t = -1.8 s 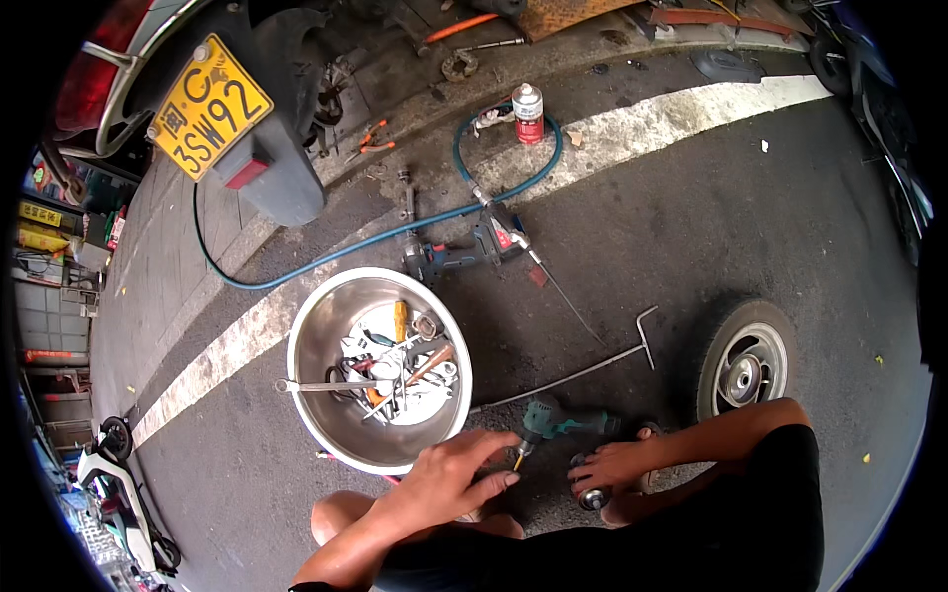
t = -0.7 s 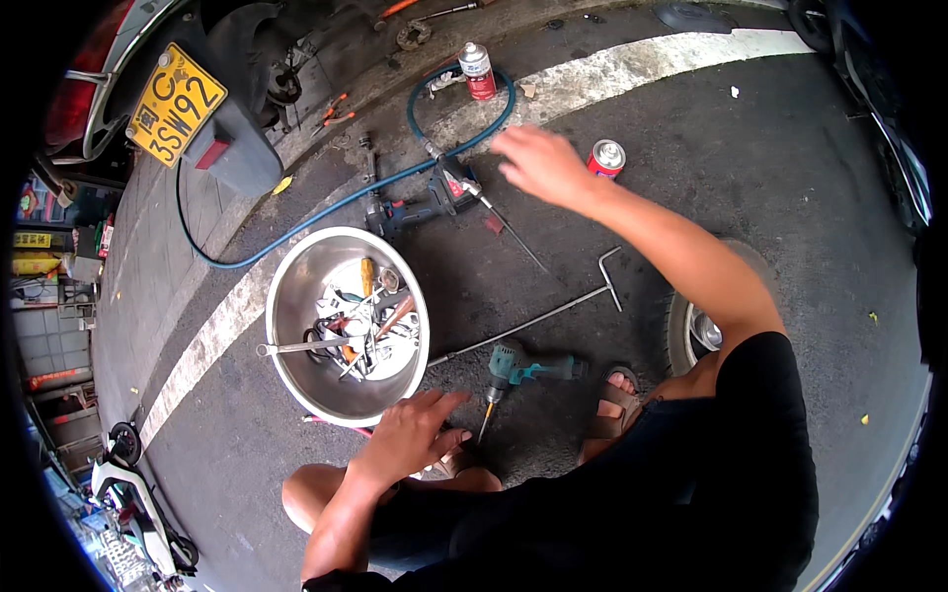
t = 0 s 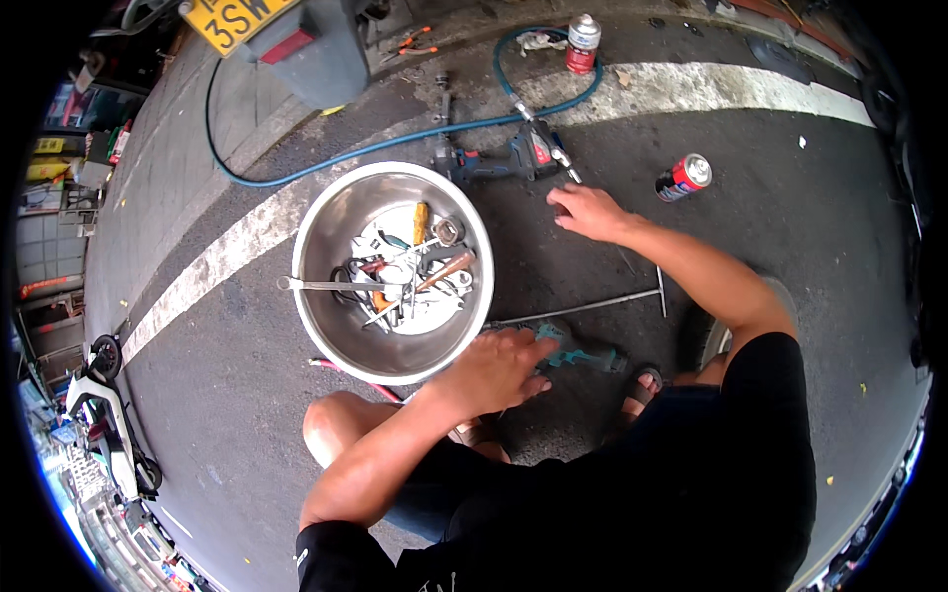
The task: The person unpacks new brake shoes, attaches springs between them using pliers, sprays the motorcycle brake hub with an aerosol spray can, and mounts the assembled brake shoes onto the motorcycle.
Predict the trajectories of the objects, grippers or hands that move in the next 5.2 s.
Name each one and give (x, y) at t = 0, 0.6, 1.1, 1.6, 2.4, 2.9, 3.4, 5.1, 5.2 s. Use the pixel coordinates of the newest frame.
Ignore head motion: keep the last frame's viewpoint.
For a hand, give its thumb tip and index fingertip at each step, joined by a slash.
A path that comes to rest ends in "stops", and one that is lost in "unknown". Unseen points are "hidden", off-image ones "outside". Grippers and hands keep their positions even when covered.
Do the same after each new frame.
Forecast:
small reddish-brown sandpaper piece: (558, 209) (715, 358) hidden hidden hidden (732, 257) (733, 271) hidden hidden
scooter wheel with black tire and silver rim: (745, 329) (745, 329) (748, 330) (738, 327) (783, 270) (788, 257) (811, 274) (816, 278) (817, 285)
left hand: (527, 368)/(536, 329) (484, 408)/(490, 379) (590, 387)/(591, 363) (576, 350)/(569, 333) (734, 288)/(718, 198) (747, 242)/(746, 158) (771, 276)/(807, 205) (813, 276)/(850, 225) (801, 290)/(842, 228)
right hand: (560, 218)/(554, 200) (712, 361)/(712, 363) (669, 366)/(696, 346) (699, 344)/(696, 338) (749, 237)/(736, 222) (724, 273)/(726, 263) (713, 295)/(734, 268) (736, 288)/(746, 261) (736, 292)/(750, 266)

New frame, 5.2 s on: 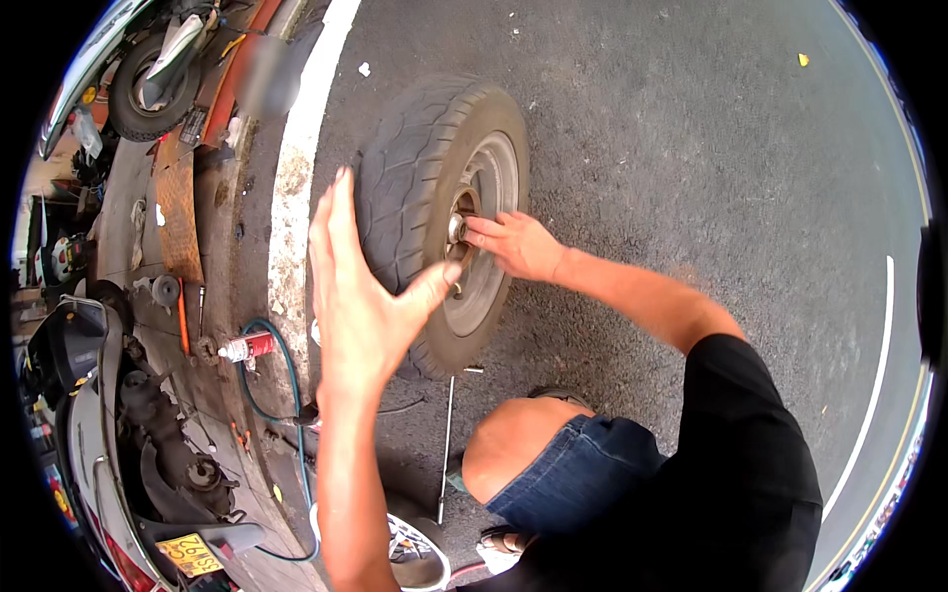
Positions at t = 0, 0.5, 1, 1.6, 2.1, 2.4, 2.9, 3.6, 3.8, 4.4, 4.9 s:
small reddish-brown sandpaper piece: hidden (409, 331) (403, 255) (404, 268) (396, 295) (392, 311) hidden hidden hidden (389, 279) (385, 284)
scooter wheel with black tire and silver rim: (443, 226) (386, 294) (374, 278) (380, 245) (360, 298) (363, 289) (404, 246) (350, 300) (349, 290) (364, 259) (346, 300)
left hand: (438, 276)/(331, 196) (375, 344)/(281, 277) (329, 266)/(267, 207) (407, 358)/(288, 344) (335, 343)/(254, 275) (322, 308)/(264, 228) (386, 290)/(283, 221) (334, 333)/(242, 281) (323, 300)/(248, 254) (394, 364)/(277, 351) (328, 354)/(235, 307)
right hand: (498, 255)/(466, 235) (432, 347)/(403, 316) (445, 282)/(411, 274) (432, 302)/(405, 268) (432, 297)/(395, 293) (434, 320)/(400, 302) (446, 271)/(412, 255) (424, 323)/(393, 307) (425, 295)/(392, 285) (421, 310)/(391, 281) (414, 291)/(384, 289)

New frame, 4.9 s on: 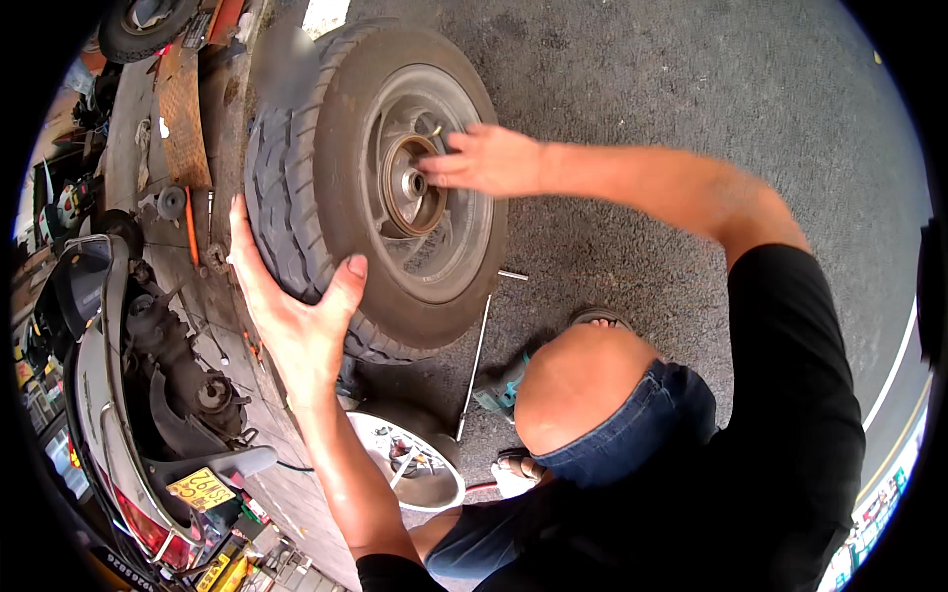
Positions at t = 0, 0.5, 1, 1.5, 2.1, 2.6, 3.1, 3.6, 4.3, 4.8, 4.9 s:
small reddish-brown sandpaper piece: (430, 171) (424, 177) (418, 183) (524, 127) (517, 178) (510, 221) (480, 364) (350, 476) (350, 501) hidden hidden
scooter wheel with black tire and silver rim: (379, 189) (384, 168) (390, 165) (397, 169) (528, 80) stops
steel basin of hand tools: (403, 460) (403, 460) (403, 460) (403, 460) (403, 460) (403, 460) (385, 465) (349, 489) stops
translucent plastic parts bag: (512, 478) (512, 478) (512, 478) (512, 478) (512, 478) (512, 478) (512, 478) (512, 478) (494, 481) (353, 495) (339, 488)
left hand: (360, 255)/(239, 200) (342, 179)/(251, 111) (348, 170)/(254, 100) (385, 166)/(256, 135) (362, 425)/(330, 398) (451, 492)/(465, 478) (443, 462)/(445, 446) (432, 488)/(430, 477) (495, 482)/(496, 483) (346, 496)/(346, 491) (329, 496)/(328, 489)
right hand: (463, 182)/(427, 177) (471, 177)/(437, 164) (455, 208)/(420, 179) (547, 136)/(536, 128) (648, 285)/(649, 290) (511, 217)/(510, 215) (481, 362)/(478, 360) (350, 478)/(348, 473) (364, 485)/(353, 484) (381, 478)/(351, 466) (357, 464)/(344, 456)

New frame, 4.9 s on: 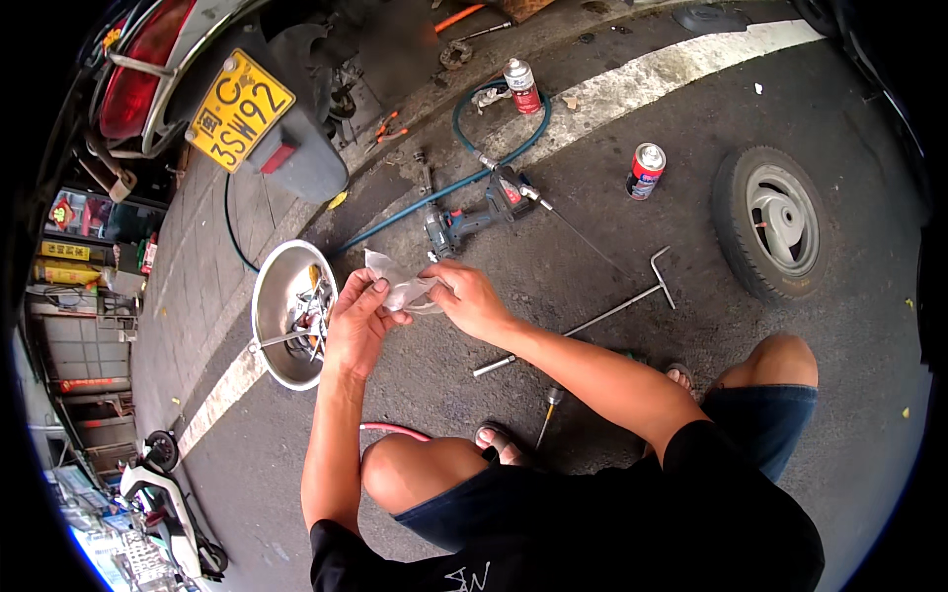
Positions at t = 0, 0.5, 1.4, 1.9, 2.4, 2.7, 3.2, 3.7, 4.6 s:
translucent plastic parts bag: (400, 286) (446, 145) (457, 184) (408, 260) (375, 257) (396, 237) (430, 244) (422, 261) (473, 275)
left hand: (372, 281)/(376, 276) (420, 142)/(416, 140) (442, 162)/(437, 153) (403, 239)/(420, 227) (349, 231)/(382, 220) (385, 229)/(393, 215) (421, 248)/(420, 249) (415, 268)/(414, 260) (458, 280)/(458, 281)
right hand: (426, 292)/(421, 272) (454, 140)/(431, 138) (462, 152)/(448, 154) (390, 261)/(404, 258) (393, 235)/(398, 225) (396, 242)/(414, 236) (428, 232)/(423, 227) (424, 266)/(422, 252) (491, 266)/(498, 253)

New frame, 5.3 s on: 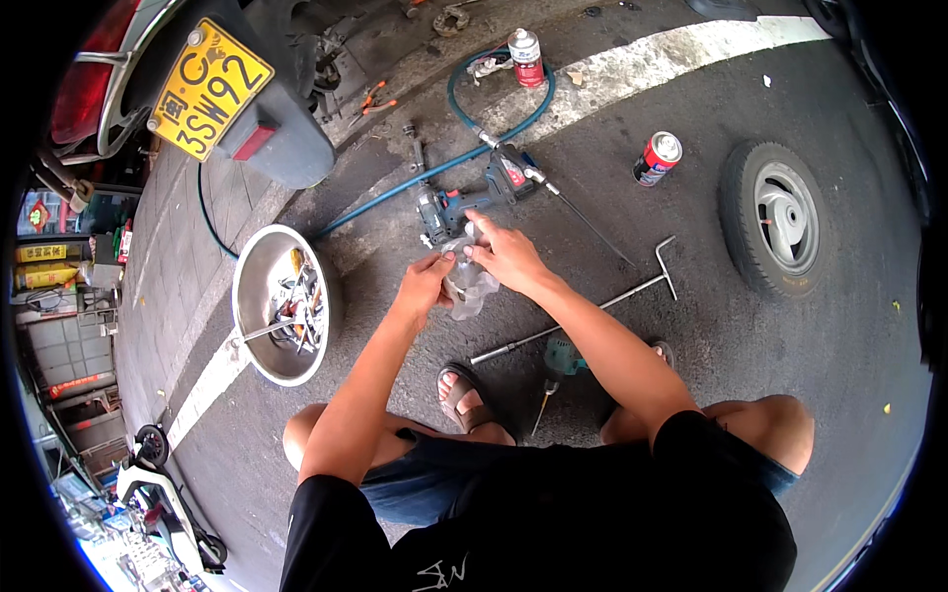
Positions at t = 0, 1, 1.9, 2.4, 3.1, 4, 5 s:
translucent plastic parts bag: (467, 278) (461, 271) (448, 265) (460, 247) (473, 254) (455, 255) (423, 227)
curved silver brake shoe: hidden hidden hidden hidden (465, 216) (512, 232) (517, 227)
left hand: (454, 252)/(461, 263) (439, 252)/(447, 254) (427, 232)/(438, 238) (450, 244)/(443, 240) (450, 272)/(430, 243) (434, 240)/(440, 248) (407, 246)/(405, 226)
right hand: (468, 250)/(473, 231) (478, 221)/(475, 226) (458, 250)/(462, 242) (455, 259)/(460, 243) (478, 219)/(479, 210) (505, 229)/(520, 217) (438, 214)/(426, 215)

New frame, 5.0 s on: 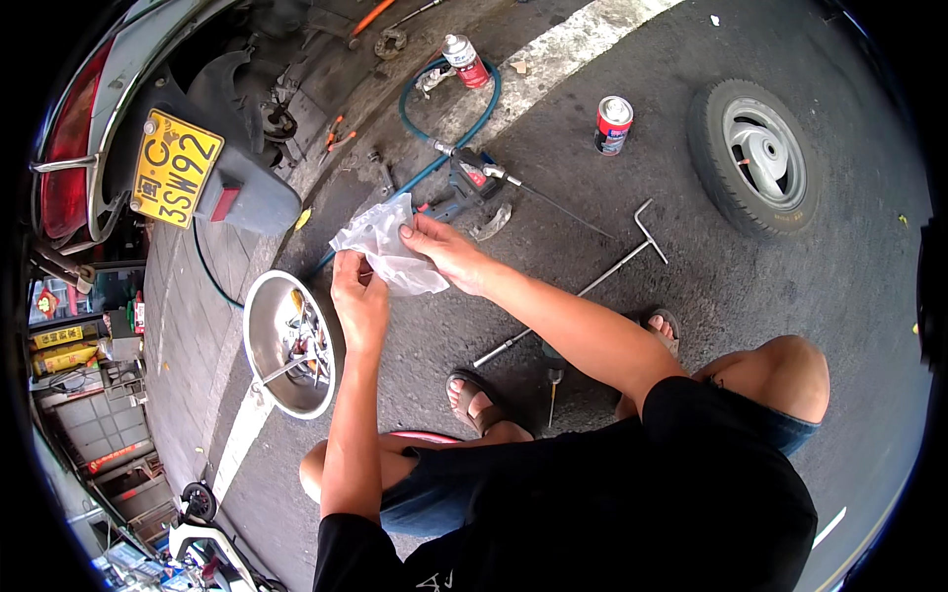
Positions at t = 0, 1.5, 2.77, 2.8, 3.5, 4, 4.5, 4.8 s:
translucent plastic parts bag: (390, 247) (441, 238) (483, 301) (484, 303) (467, 321) (445, 316) (477, 294) (470, 288)
curved silver brake shoe: hidden (365, 270) (406, 332) (413, 328) (417, 314) stops
left hand: (379, 268)/(373, 249) (349, 268)/(351, 266) (402, 322)/(404, 322) (410, 320)/(412, 320) (415, 319)/(411, 312) (402, 340)/(403, 335) (442, 332)/(449, 327) (435, 336)/(453, 328)
right hand: (399, 232)/(392, 235) (480, 183)/(476, 188) (499, 298)/(511, 283) (501, 301)/(515, 288) (489, 325)/(495, 327) (463, 318)/(474, 317) (504, 292)/(509, 298) (499, 298)/(504, 304)

